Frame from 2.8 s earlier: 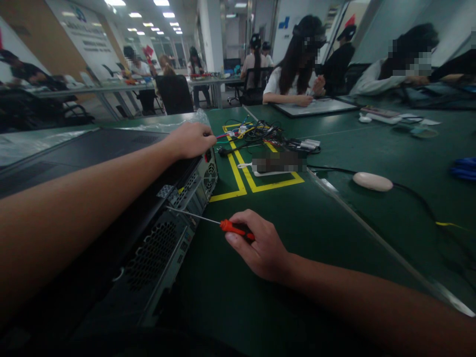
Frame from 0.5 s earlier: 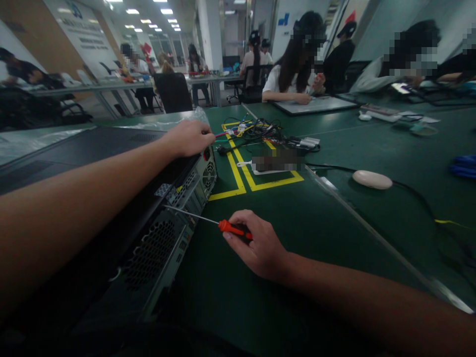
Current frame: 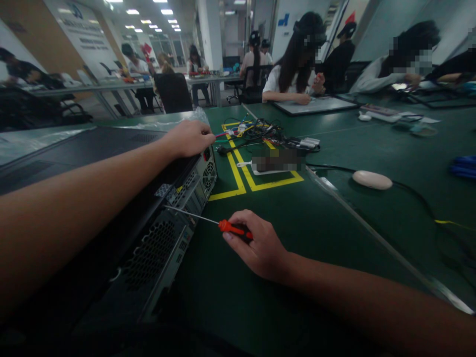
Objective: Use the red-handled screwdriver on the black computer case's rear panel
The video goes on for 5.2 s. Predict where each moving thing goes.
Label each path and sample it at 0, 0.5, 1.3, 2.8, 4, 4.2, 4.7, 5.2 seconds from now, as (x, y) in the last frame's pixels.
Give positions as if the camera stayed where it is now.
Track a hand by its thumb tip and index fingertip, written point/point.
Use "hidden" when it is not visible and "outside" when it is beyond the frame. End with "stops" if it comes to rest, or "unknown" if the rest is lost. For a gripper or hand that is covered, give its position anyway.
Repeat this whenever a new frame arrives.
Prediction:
right hand: (226, 234)/(227, 226) (227, 234)/(227, 226) (226, 237)/(226, 227) (230, 236)/(232, 229) (232, 234)/(235, 226) (231, 235)/(233, 228) (229, 234)/(235, 229) (232, 238)/(240, 232)

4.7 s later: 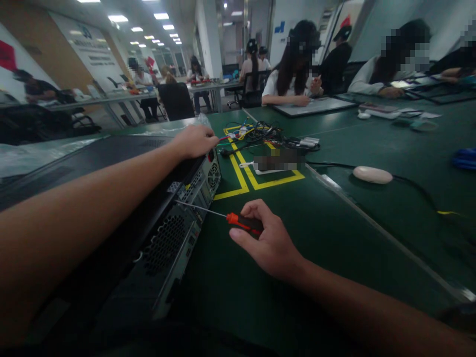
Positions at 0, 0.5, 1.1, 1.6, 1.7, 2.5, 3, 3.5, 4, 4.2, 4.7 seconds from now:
right hand: (235, 226)/(240, 221) (237, 229)/(244, 224) (237, 228)/(244, 222) (236, 220)/(237, 224) (233, 228)/(237, 221) (236, 229)/(241, 222) (234, 230)/(242, 223) (235, 231)/(241, 224) (230, 236)/(238, 226) (235, 235)/(241, 227) (235, 232)/(241, 226)

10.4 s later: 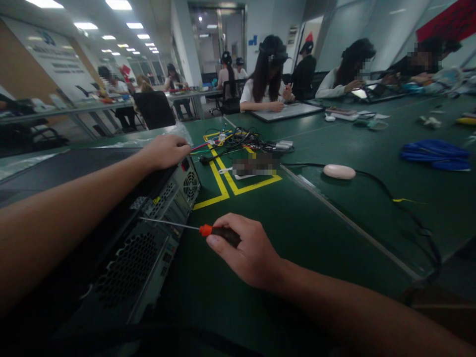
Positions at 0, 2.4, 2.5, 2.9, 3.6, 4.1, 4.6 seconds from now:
right hand: (209, 237)/(212, 237) (207, 240)/(211, 235) (208, 236)/(209, 238) (206, 248)/(212, 237) stops

